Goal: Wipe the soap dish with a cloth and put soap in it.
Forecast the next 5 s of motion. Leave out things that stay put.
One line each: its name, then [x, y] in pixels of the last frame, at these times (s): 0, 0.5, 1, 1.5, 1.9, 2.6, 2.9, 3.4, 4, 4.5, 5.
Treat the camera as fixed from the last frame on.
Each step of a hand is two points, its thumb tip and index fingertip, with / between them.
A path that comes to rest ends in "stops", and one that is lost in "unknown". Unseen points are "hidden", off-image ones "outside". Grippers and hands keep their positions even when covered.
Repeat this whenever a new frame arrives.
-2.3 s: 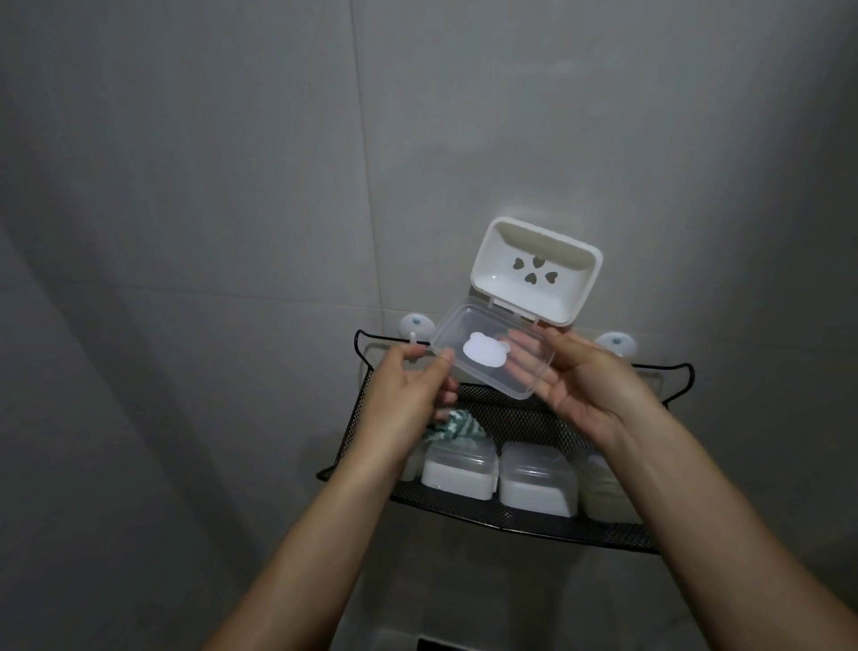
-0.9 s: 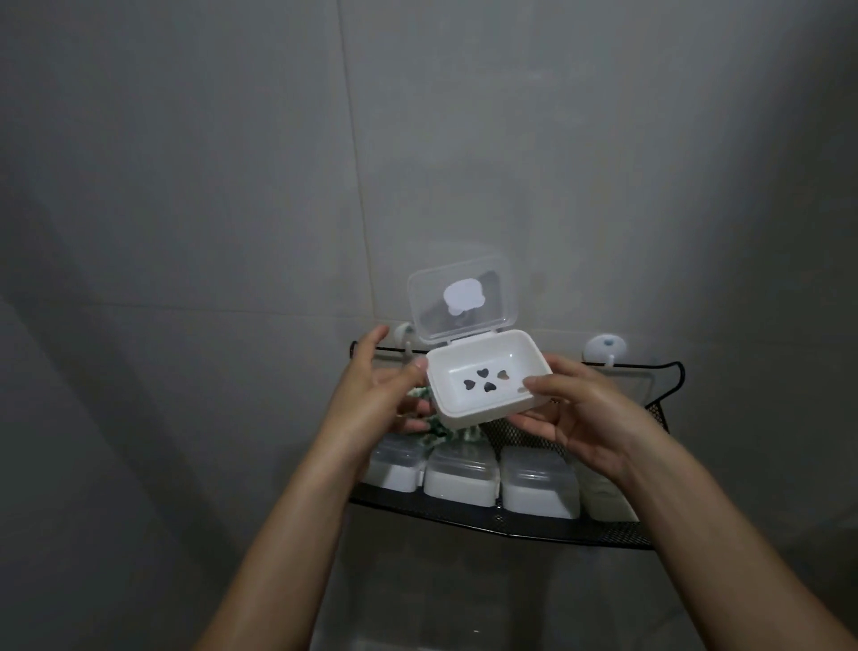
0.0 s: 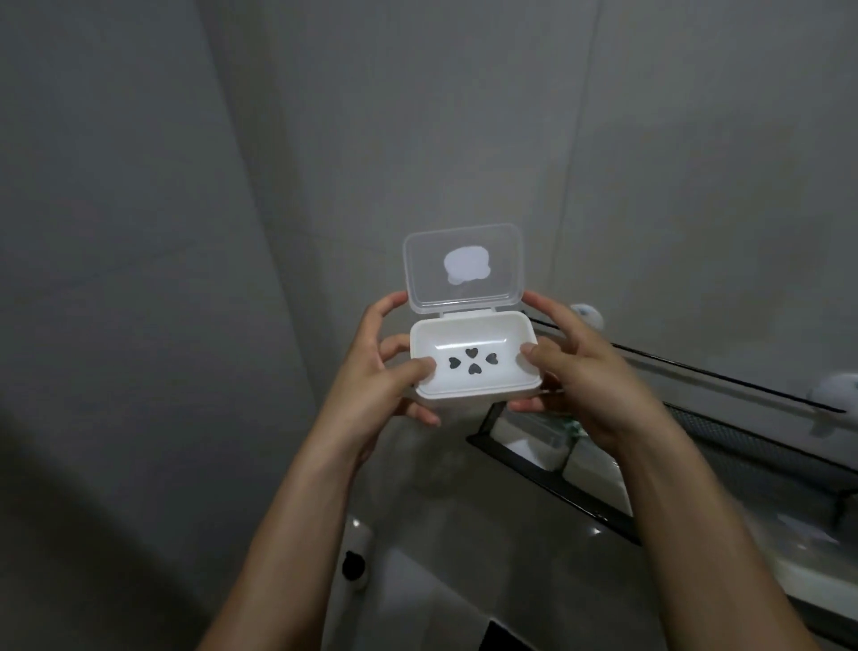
white soap dish with clear hinged lid: [473, 338] [377, 414] outside hidden hidden hidden hidden hidden hidden hidden hidden
left hand: [433, 369]/[414, 296] [329, 486]/[297, 394] outside unknown
right hand: [521, 349]/[516, 295] [432, 388]/[409, 342] [232, 614]/[159, 573] unknown

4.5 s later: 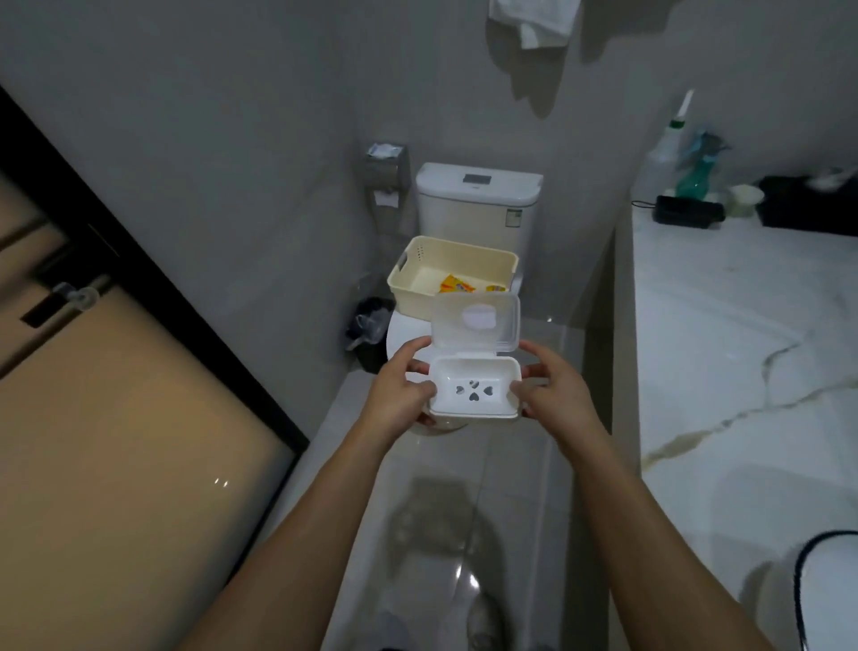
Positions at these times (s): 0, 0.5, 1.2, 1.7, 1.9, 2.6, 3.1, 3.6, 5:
white soap dish with clear hinged lid: [475, 375] [454, 329] [453, 348] stops
yellow wrapped soap bar: [454, 283] [454, 283] [454, 283] [454, 283] [454, 283] [455, 282] [462, 296] [461, 285] [454, 359]
left hand: [430, 392]/[437, 339] [425, 334]/[432, 303] [430, 343]/[438, 329] [432, 348]/[440, 334] [433, 347]/[438, 333] [438, 274]/[442, 263] [446, 287]/[452, 272] [454, 277]/[449, 265] [440, 345]/[439, 345]
right hand: [517, 386]/[518, 342] [483, 338]/[485, 315] [467, 352]/[471, 340] [468, 356]/[474, 346] [468, 354]/[477, 347] [477, 271]/[477, 264] [461, 293]/[468, 284] [463, 276]/[470, 271] [464, 356]/[467, 355]

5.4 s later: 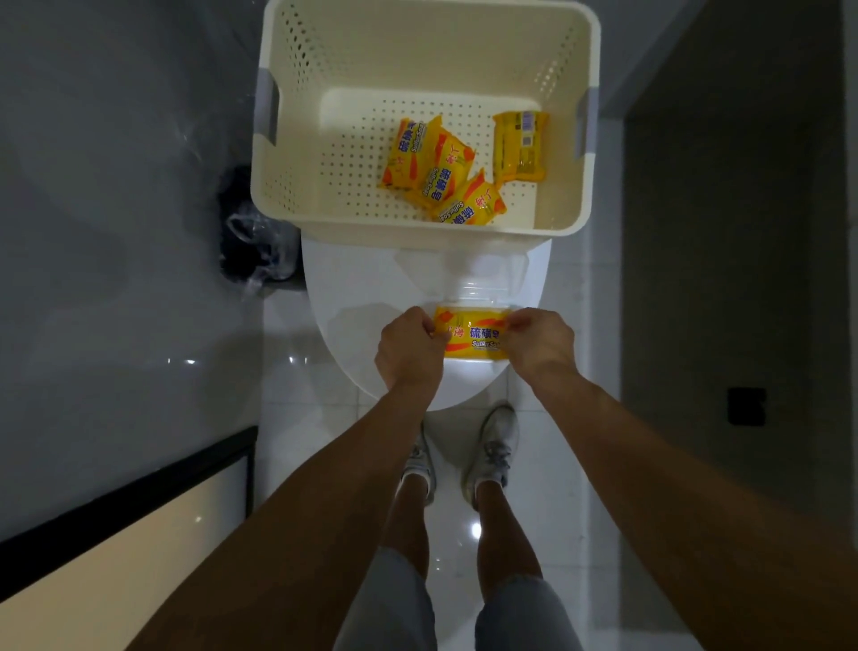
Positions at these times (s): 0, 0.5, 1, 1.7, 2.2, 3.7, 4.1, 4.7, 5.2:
white soap dish with clear hinged lid: [473, 318] [473, 318] [475, 317] [473, 333] [483, 338] hidden hidden hidden outside
yellow wrapped soap bar: [472, 333] [477, 333] [474, 333] [473, 334] [483, 338] hidden hidden hidden outside
left hand: [444, 326]/[435, 328] [440, 329]/[445, 324] [430, 296]/[431, 251] [448, 330]/[427, 316] [456, 343]/[438, 337] unknown
right hand: [512, 332]/[501, 322] [517, 328]/[521, 311] [527, 304]/[523, 260] [504, 339]/[517, 327] [511, 349]/[523, 340] unknown

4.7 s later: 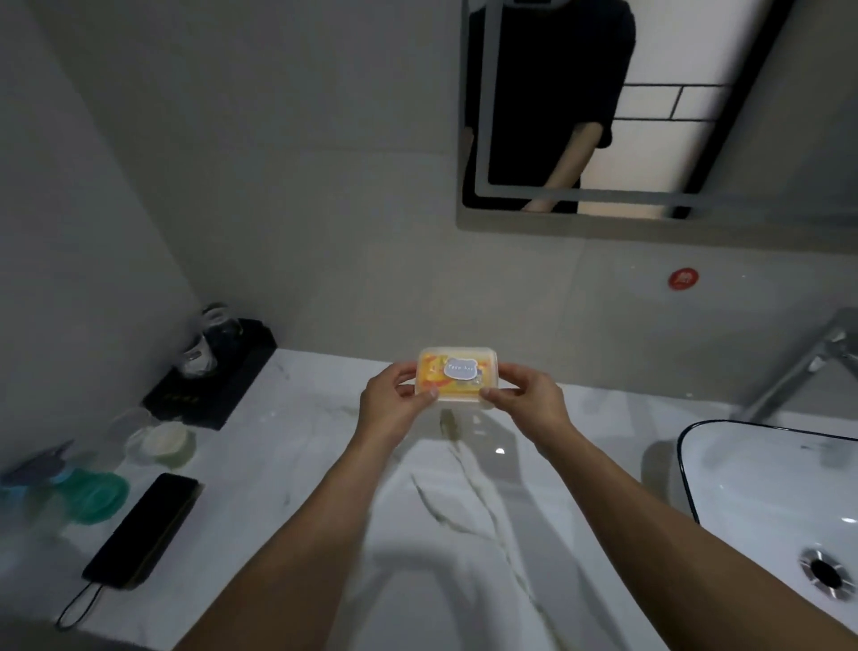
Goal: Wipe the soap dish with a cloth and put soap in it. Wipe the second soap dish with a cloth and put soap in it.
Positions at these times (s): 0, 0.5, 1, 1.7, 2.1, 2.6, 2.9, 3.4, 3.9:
white soap dish with clear hinged lid: [457, 375] [463, 371] [472, 373] [475, 380] [476, 378] [475, 380] [466, 380] stops
yellow wrapped soap bar: [456, 373] [464, 372] [472, 374] [475, 381] [476, 379] [476, 381] [465, 379] stops
left hand: [437, 393]/[423, 369] [442, 393]/[439, 366] [452, 385]/[451, 378] [454, 394]/[453, 376] [455, 391]/[452, 371] [449, 391]/[446, 378] [458, 377]/[451, 357] [555, 341]/[549, 307] outside
right hand: [482, 396]/[484, 370] [483, 398]/[489, 368] [486, 394]/[493, 373] [490, 399]/[499, 382] [495, 395]/[499, 387] [498, 398]/[502, 387] [502, 383]/[517, 367] [618, 356]/[650, 338] outside

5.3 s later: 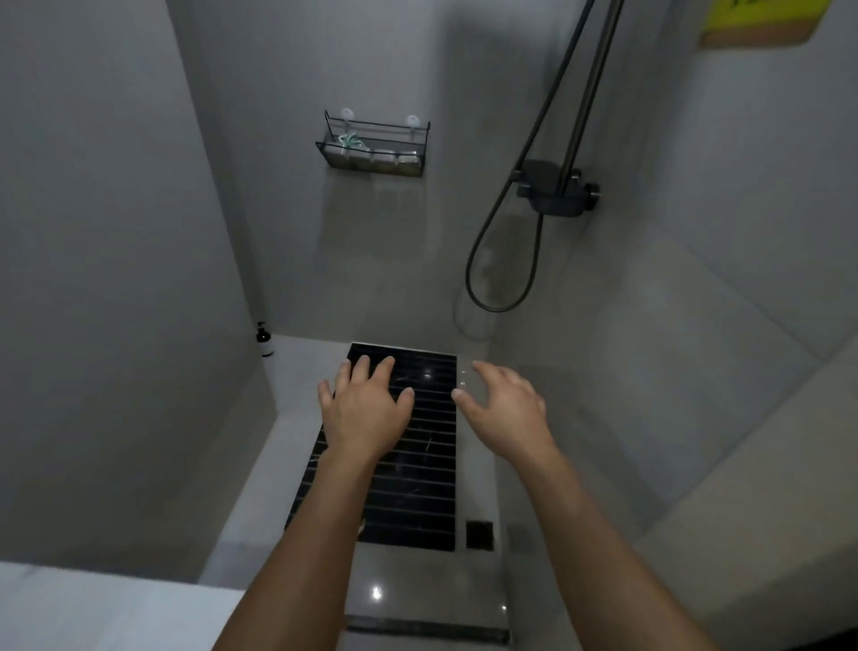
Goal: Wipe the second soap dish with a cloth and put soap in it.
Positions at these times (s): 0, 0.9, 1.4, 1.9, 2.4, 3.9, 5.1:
green and white striped cloth: [353, 141] [353, 141] [353, 141] [353, 141] [353, 141] [344, 127] [329, 111]
white soap dish with clear hinged lid: [335, 152] [335, 152] [335, 152] [335, 152] [335, 152] [335, 152] [345, 126]
left hand: [407, 383]/[384, 351] [370, 242]/[354, 226] [373, 201]/[361, 188] [364, 163]/[357, 151] [368, 143]/[362, 132] [335, 125]/[333, 117] [318, 108]/[321, 107]
right hand: [457, 387]/[478, 359] [390, 235]/[400, 227] [396, 197]/[408, 189] [382, 155]/[394, 149] [389, 138]/[400, 134] [359, 143]/[365, 144] [352, 135]/[342, 115]

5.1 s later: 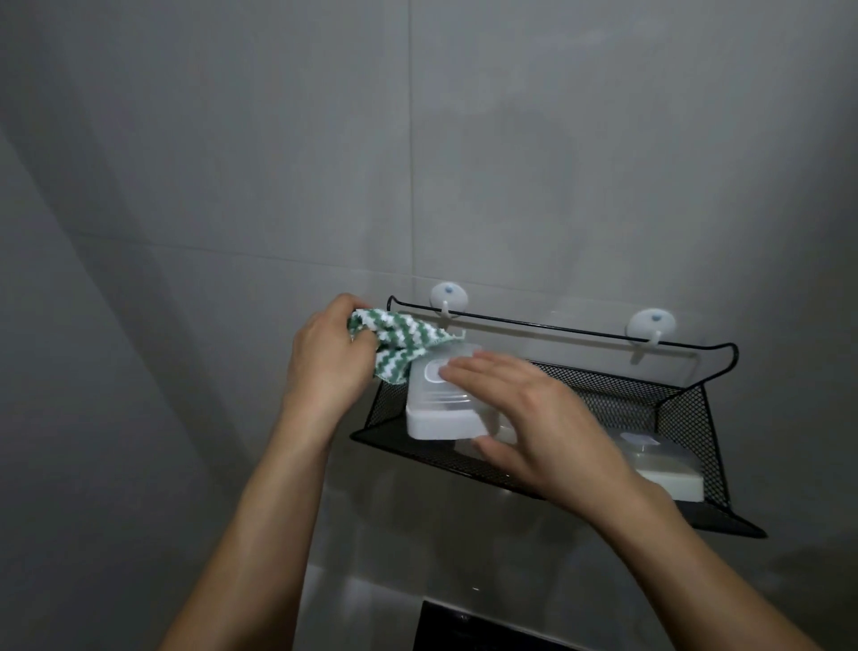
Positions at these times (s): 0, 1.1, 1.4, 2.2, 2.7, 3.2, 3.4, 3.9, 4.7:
green and white striped cloth: [398, 338] [505, 319] [507, 288] [503, 300] [578, 330] [516, 341] [524, 339] [484, 325] [501, 340]
white soap dish with clear hinged lid: [449, 395] [555, 359] [542, 354] [532, 355] [524, 383] [569, 331] [578, 318] [550, 344] [558, 336]
left hand: [360, 336]/[374, 317] [491, 311]/[506, 313] [498, 287]/[512, 260] [484, 302]/[501, 279] [547, 313]/[578, 317] [519, 311]/[541, 315] [527, 325]/[533, 309] [500, 319]/[508, 304] [486, 340]/[509, 313]
right hand: [476, 440]/[443, 367] [573, 335]/[563, 340] [569, 333]/[551, 336] [554, 330]/[540, 338] [533, 348]/[534, 348] [587, 306]/[586, 314] [587, 297]/[592, 303] [596, 306]/[589, 329] [591, 327]/[584, 339]

